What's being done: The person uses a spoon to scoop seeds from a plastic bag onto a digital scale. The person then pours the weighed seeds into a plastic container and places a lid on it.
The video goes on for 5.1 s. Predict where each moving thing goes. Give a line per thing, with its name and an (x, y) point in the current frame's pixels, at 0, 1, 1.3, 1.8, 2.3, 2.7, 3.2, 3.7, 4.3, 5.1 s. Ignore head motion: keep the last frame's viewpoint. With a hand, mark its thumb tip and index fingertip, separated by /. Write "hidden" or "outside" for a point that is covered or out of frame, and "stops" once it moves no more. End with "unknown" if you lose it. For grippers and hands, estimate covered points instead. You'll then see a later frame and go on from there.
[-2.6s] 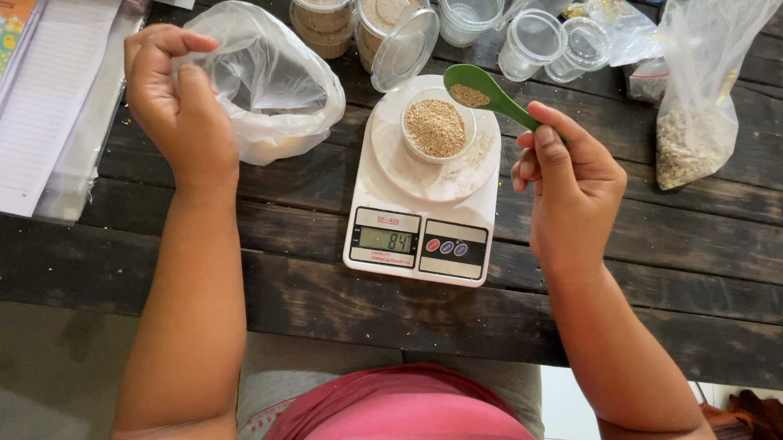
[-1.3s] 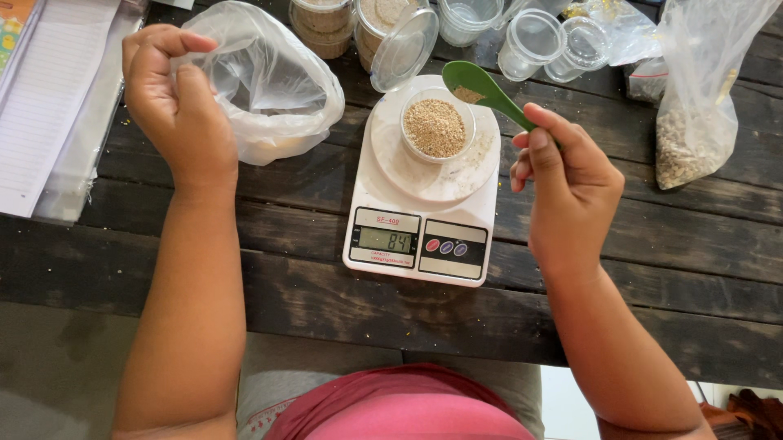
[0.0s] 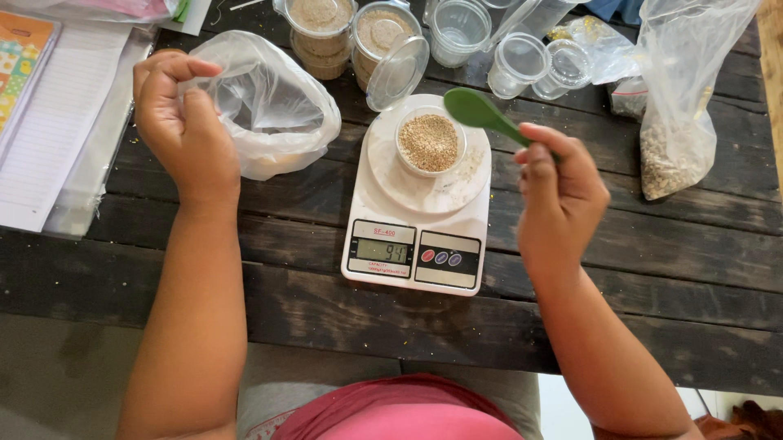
green plastic spoon: (492, 119) (492, 126) (328, 223) (319, 235) (308, 248) (315, 240) (322, 230) (306, 205) (294, 200) (290, 201)
clear plastic seed bag with rolled rim: (263, 106) (290, 176) (290, 221) (299, 281) (284, 245) (307, 203) (307, 186) (303, 171) (306, 161) (299, 161)
left hand: (197, 100)/(218, 80) (249, 195)/(259, 148) (259, 242)/(265, 193) (252, 359)/(234, 301) (227, 245)/(218, 221) (246, 198)/(241, 188) (235, 231)/(233, 195) (208, 214)/(220, 206) (218, 164)/(224, 156) (237, 180)/(235, 144)
right hand: (537, 148)/(524, 132) (542, 169)/(537, 150) (379, 246)/(364, 231) (358, 256)/(348, 244) (353, 259)/(339, 251) (369, 238)/(369, 250) (344, 231)/(332, 221) (353, 221)/(345, 209) (345, 221)/(343, 250) (348, 218)/(328, 211)

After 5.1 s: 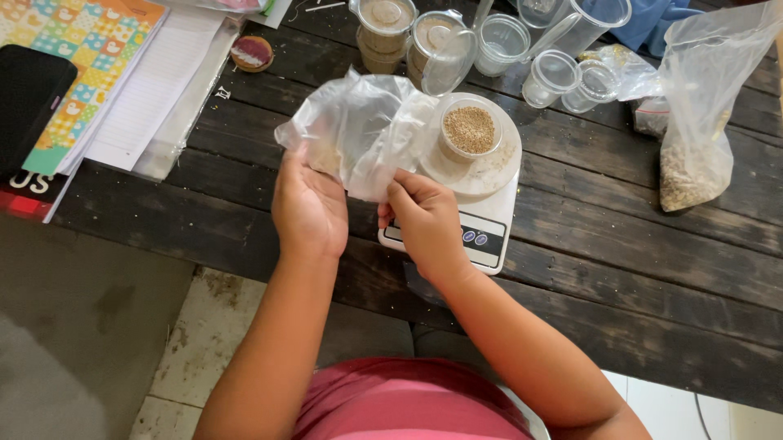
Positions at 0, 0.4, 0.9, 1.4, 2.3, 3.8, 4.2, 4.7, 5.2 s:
green plastic spoon: (346, 165) (343, 166) (367, 168) (380, 147) (512, 114) (516, 121) (511, 119) stops
clear plastic seed bag with rolled rim: (357, 132) (337, 133) (314, 131) (320, 133) (309, 29) (334, 59) stops
left hand: (303, 142)/(304, 113) (267, 144)/(281, 123) (241, 157)/(265, 131) (261, 159)/(280, 129) (268, 46)/(288, 8) (295, 56)/(306, 29) stops
right hand: (392, 187)/(376, 179) (386, 176)/(376, 166) (404, 165)/(391, 158) (433, 145)/(415, 133) (558, 125)/(543, 114) (562, 142)/(551, 124) (555, 144)/(544, 124) stops

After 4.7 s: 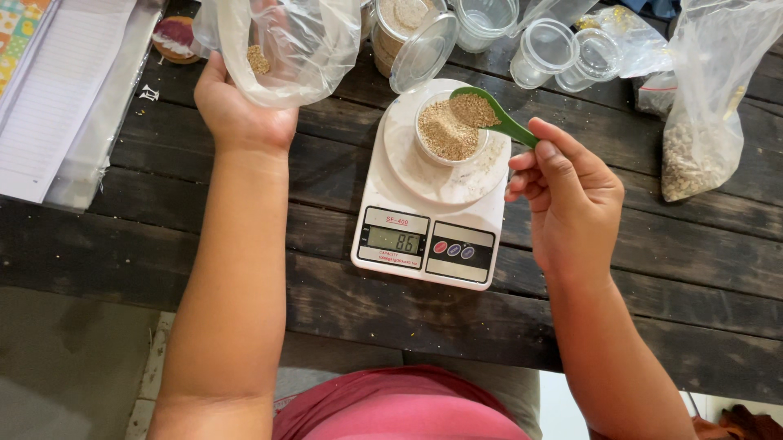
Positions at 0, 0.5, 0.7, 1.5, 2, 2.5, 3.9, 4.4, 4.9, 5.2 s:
green plastic spoon: (495, 117) (499, 115) (500, 113) (499, 111) (497, 109) (486, 127) (479, 139) (493, 124) (504, 119) (434, 197)
clear plastic seed bag with rolled rim: (281, 43) (279, 44) (280, 43) (277, 44) (277, 45) (278, 44) (270, 59) (272, 62) (295, 56) (408, 175)
left hand: (230, 43)/(244, 5) (228, 43)/(241, 8) (231, 42)/(241, 6) (229, 40)/(239, 6) (230, 41)/(240, 7) (229, 41)/(239, 6) (224, 22)/(240, 3) (231, 11)/outside (237, 49)/(254, 26) (321, 167)/(350, 130)
right hand: (546, 150)/(534, 124) (547, 150)/(536, 124) (546, 148)/(537, 123) (545, 149)/(536, 123) (542, 151)/(534, 124) (539, 151)/(520, 137) (535, 155)/(521, 137) (545, 147)/(528, 129) (560, 176)/(554, 149) (509, 237)/(489, 216)

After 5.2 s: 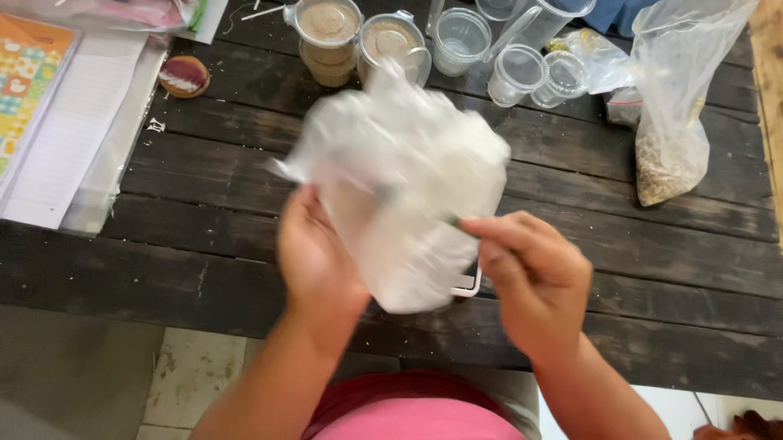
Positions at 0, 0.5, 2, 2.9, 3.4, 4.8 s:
green plastic spoon: (416, 208) (635, 175) (583, 187) stops
clear plastic seed bag with rolled rim: (394, 189) (624, 199) (594, 175) stops
clear lidded plastic cup of seeds: (432, 148) (432, 148) (432, 148) (429, 144) (445, 133) (437, 173)
left hand: (316, 185)/(341, 151) (395, 228)/(424, 205) (418, 206)/(339, 107) (442, 177)/(433, 149) (420, 104)/(447, 112) (427, 122)/(431, 129)
right hand: (487, 242)/(467, 224) (692, 226)/(692, 211) (497, 152)/(499, 149) (457, 127)/(451, 116) (469, 113)/(452, 92) (461, 185)/(452, 162)

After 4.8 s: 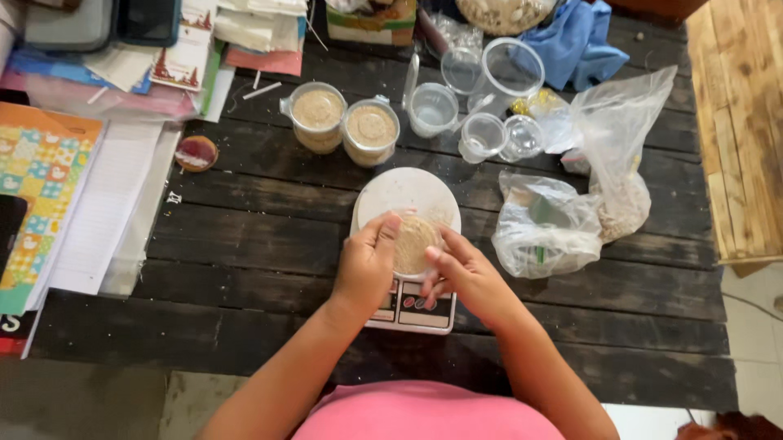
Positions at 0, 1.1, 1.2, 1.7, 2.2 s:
left hand: (400, 211)/(405, 209) (388, 240)/(403, 202) (388, 240)/(404, 204) (389, 244)/(412, 220) (396, 230)/(405, 203)
right hand: (432, 253)/(426, 229) (443, 253)/(440, 228) (454, 243)/(443, 227) (451, 246)/(451, 245) (451, 220)/(449, 215)

